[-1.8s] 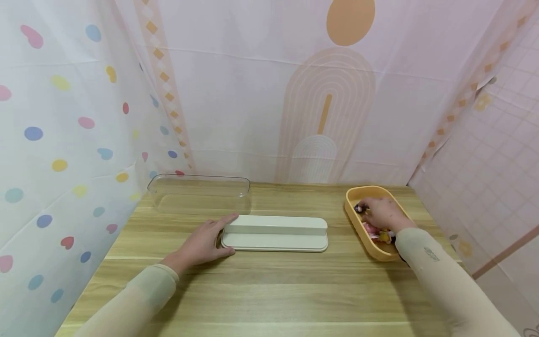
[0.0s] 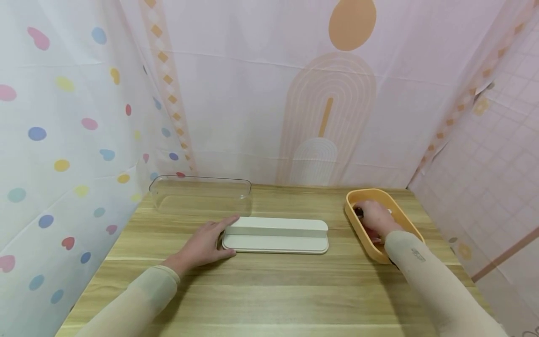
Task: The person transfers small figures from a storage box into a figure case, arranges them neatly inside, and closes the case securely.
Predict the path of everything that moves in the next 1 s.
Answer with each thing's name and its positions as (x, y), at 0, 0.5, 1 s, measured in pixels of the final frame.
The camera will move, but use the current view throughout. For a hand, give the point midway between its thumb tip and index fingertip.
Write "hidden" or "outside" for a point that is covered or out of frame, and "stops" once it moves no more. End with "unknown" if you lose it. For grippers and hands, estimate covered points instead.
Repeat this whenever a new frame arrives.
small dark blue and white figure: (359, 213) (367, 201) (347, 191)
right hand: (340, 212) (348, 202) (335, 191)

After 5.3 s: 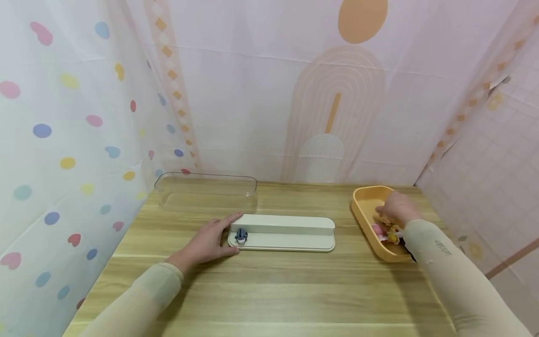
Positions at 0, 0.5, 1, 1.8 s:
orange-haired figure: (385, 218) (364, 201) (369, 205) (377, 211)
right hand: (369, 212) (348, 199) (345, 205) (362, 207)

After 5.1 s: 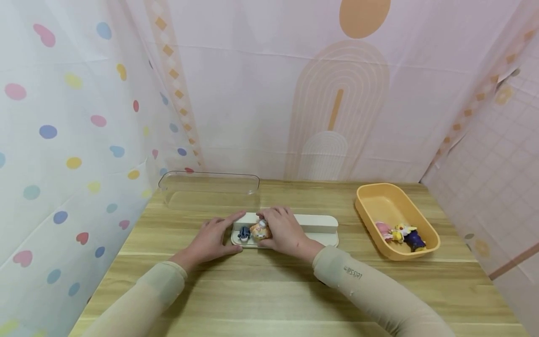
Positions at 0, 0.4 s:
right hand: (246, 227) (265, 214)

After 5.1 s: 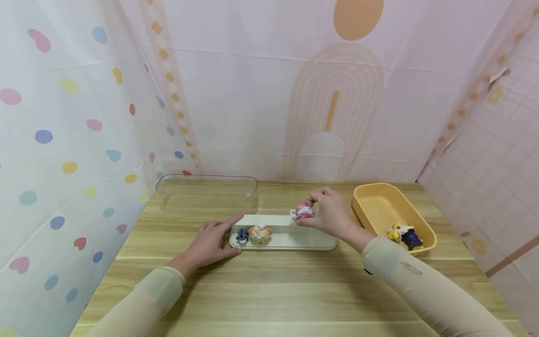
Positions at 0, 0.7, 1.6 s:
pink and white figure: (303, 213) (283, 232) (281, 233)
right hand: (292, 217) (272, 234) (268, 231)

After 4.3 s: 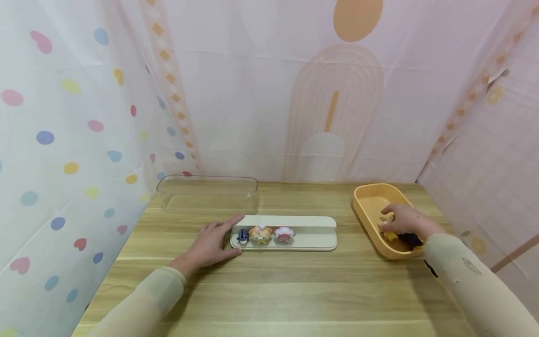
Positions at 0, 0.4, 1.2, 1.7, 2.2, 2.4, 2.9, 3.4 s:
yellow and white figure: (387, 226) (382, 223) (383, 204) (349, 208) (313, 229) (306, 233) stops
right hand: (368, 221) (368, 226) (360, 203) (330, 203) (295, 226) (289, 230) stops

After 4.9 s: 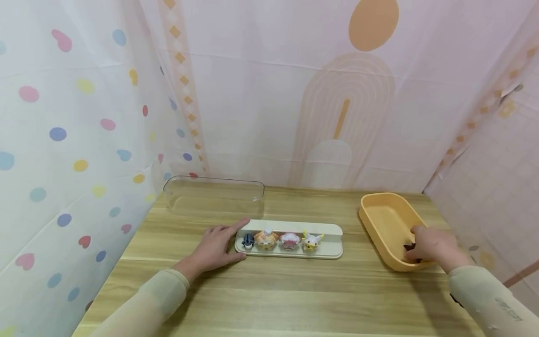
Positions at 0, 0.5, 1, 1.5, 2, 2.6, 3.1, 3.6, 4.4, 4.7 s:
dark purple figure: hidden (403, 249) (393, 238) (383, 228) (389, 224) (384, 225) (380, 223) (384, 232) (389, 220) (388, 224)

